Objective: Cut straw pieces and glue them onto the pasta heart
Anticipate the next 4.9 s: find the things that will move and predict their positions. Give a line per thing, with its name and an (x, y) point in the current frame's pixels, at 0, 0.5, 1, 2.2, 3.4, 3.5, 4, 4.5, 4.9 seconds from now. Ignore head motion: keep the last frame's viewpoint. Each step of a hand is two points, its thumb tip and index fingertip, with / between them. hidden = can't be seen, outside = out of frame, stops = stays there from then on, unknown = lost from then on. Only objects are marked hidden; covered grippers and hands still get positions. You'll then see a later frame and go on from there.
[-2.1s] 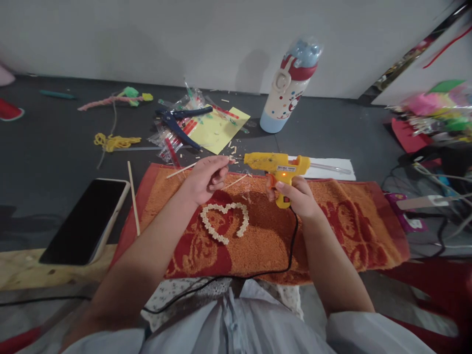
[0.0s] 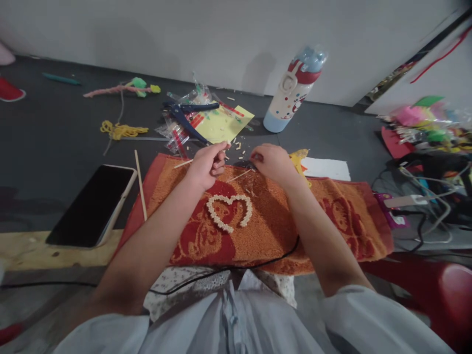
small cluster of glued beige pieces: (228, 146) (228, 145) (243, 155) (247, 161) (247, 161) (247, 161) (247, 161) (250, 157) (251, 158)
left hand: (228, 143)/(229, 147) (229, 144)/(230, 148) (244, 154)/(242, 159) (246, 158)/(244, 164) (250, 160)/(246, 165) (250, 160)/(246, 166) (250, 160)/(246, 165) (250, 161)/(246, 159) (251, 164)/(248, 160)
right hand: (255, 160)/(251, 162) (246, 153)/(242, 155) (251, 166)/(249, 157) (252, 163)/(259, 155) (254, 160)/(251, 166) (254, 160)/(251, 165) (253, 161)/(251, 165) (252, 159)/(254, 159) (253, 161)/(253, 160)

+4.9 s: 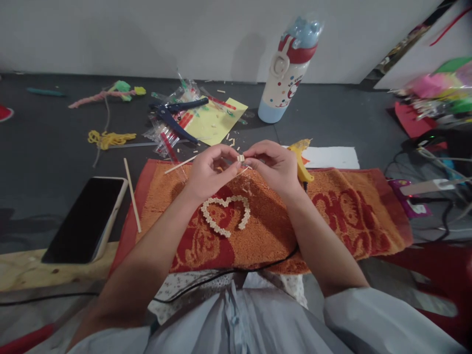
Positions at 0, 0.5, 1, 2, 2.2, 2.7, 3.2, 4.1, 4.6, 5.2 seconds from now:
small cluster of glued beige pieces: (241, 157) (242, 161) (242, 156) (244, 161) (242, 160) (241, 160) (239, 160) (207, 140) (199, 137) (222, 147)
left hand: (241, 164)/(239, 160) (240, 166)/(239, 162) (242, 159)/(239, 160) (243, 161)/(242, 165) (242, 159)/(241, 165) (242, 162)/(238, 163) (242, 162)/(233, 167) (209, 137)/(207, 143) (200, 135)/(201, 140) (222, 145)/(222, 149)
right hand: (243, 160)/(243, 160) (242, 161)/(244, 163) (244, 161)/(244, 154) (243, 163)/(244, 163) (243, 162)/(240, 161) (241, 167)/(236, 155) (241, 164)/(243, 165) (272, 147)/(270, 151) (266, 146)/(271, 160) (283, 150)/(284, 144)

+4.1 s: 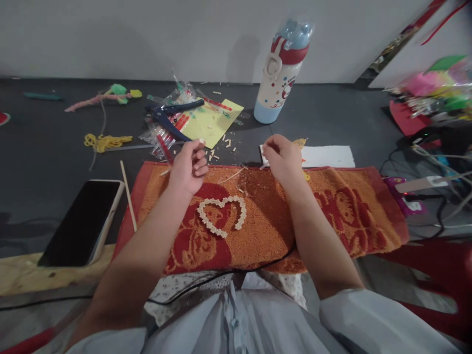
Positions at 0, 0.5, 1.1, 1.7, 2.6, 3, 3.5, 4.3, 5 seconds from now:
yellow hot glue gun: (300, 147) (300, 147) (286, 153) (291, 152) (281, 147) (272, 154) stops
small cluster of glued beige pieces: (201, 142) (194, 139) (217, 148) (219, 149) (220, 146) (221, 147) stops
left hand: (203, 138)/(202, 145) (195, 137)/(195, 142) (216, 147)/(217, 151) (219, 150)/(220, 154) (220, 147)/(222, 150) (221, 146)/(224, 153) (223, 147)/(222, 155) (222, 147)/(225, 154) (223, 149)/(227, 155)
right hand: (266, 148)/(265, 152) (261, 146)/(266, 160) (278, 150)/(279, 145) (288, 161)/(298, 164) (273, 162)/(267, 168) (263, 170)/(264, 181) (264, 172)/(267, 185) stops

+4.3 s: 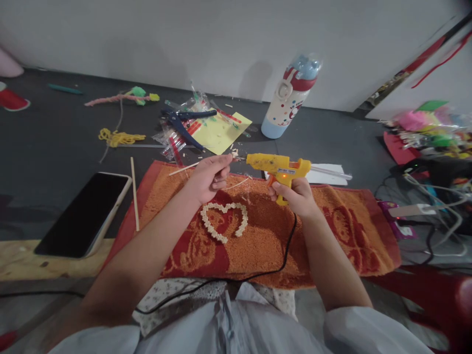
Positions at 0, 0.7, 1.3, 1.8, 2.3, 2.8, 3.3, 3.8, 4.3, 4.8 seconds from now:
yellow hot glue gun: (280, 168) (281, 169) (282, 168) (283, 168) (279, 170) (292, 161) (284, 171) (294, 177) stops
small cluster of glued beige pieces: (234, 155) (235, 156) (234, 157) (238, 160) (235, 157) (229, 152) (223, 153) (218, 153) (220, 153) (235, 157)
left hand: (234, 155)/(235, 162) (235, 156)/(237, 163) (234, 156)/(237, 162) (236, 160)/(239, 163) (235, 157)/(230, 165) (228, 152)/(231, 157) (225, 149)/(226, 154) (220, 151)/(222, 154) (220, 152)/(223, 155) (236, 159)/(236, 162)
right hand: (271, 183)/(271, 191) (271, 184)/(271, 192) (272, 184)/(272, 191) (272, 184)/(272, 191) (271, 185)/(273, 195) (285, 174)/(288, 169) (288, 175)/(292, 169) (246, 158)/(241, 159) (245, 157)/(241, 160) (248, 171)/(247, 165)

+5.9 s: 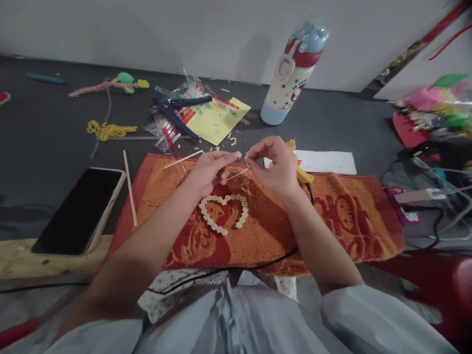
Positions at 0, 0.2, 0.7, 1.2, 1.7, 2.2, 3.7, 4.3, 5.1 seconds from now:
yellow hot glue gun: (298, 166) (298, 166) (298, 166) (298, 166) (298, 166) (298, 166) (298, 166) (298, 166) (288, 161)
right hand: (248, 159)/(255, 153) (247, 160)/(252, 154) (245, 159)/(253, 153) (245, 161)/(251, 155) (245, 162)/(252, 157) (244, 162)/(254, 159) (247, 163)/(254, 163) (248, 162)/(257, 161) (285, 157)/(294, 152)

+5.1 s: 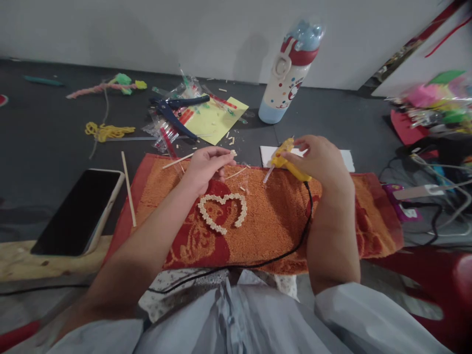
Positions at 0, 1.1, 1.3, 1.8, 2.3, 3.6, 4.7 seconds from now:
yellow hot glue gun: (285, 159) (312, 130) (306, 131) (289, 135) (281, 141) stops
small cluster of glued beige pieces: (233, 153) (230, 151) (231, 151) (230, 145) stops
left hand: (236, 156)/(232, 156) (231, 153)/(229, 154) (232, 154)/(230, 155) (231, 149)/(229, 151) (230, 149)/(227, 148) stops
right hand: (283, 155)/(292, 150) (310, 136)/(302, 138) (297, 138)/(298, 144) (285, 144)/(282, 158) (279, 153)/(277, 167) stops

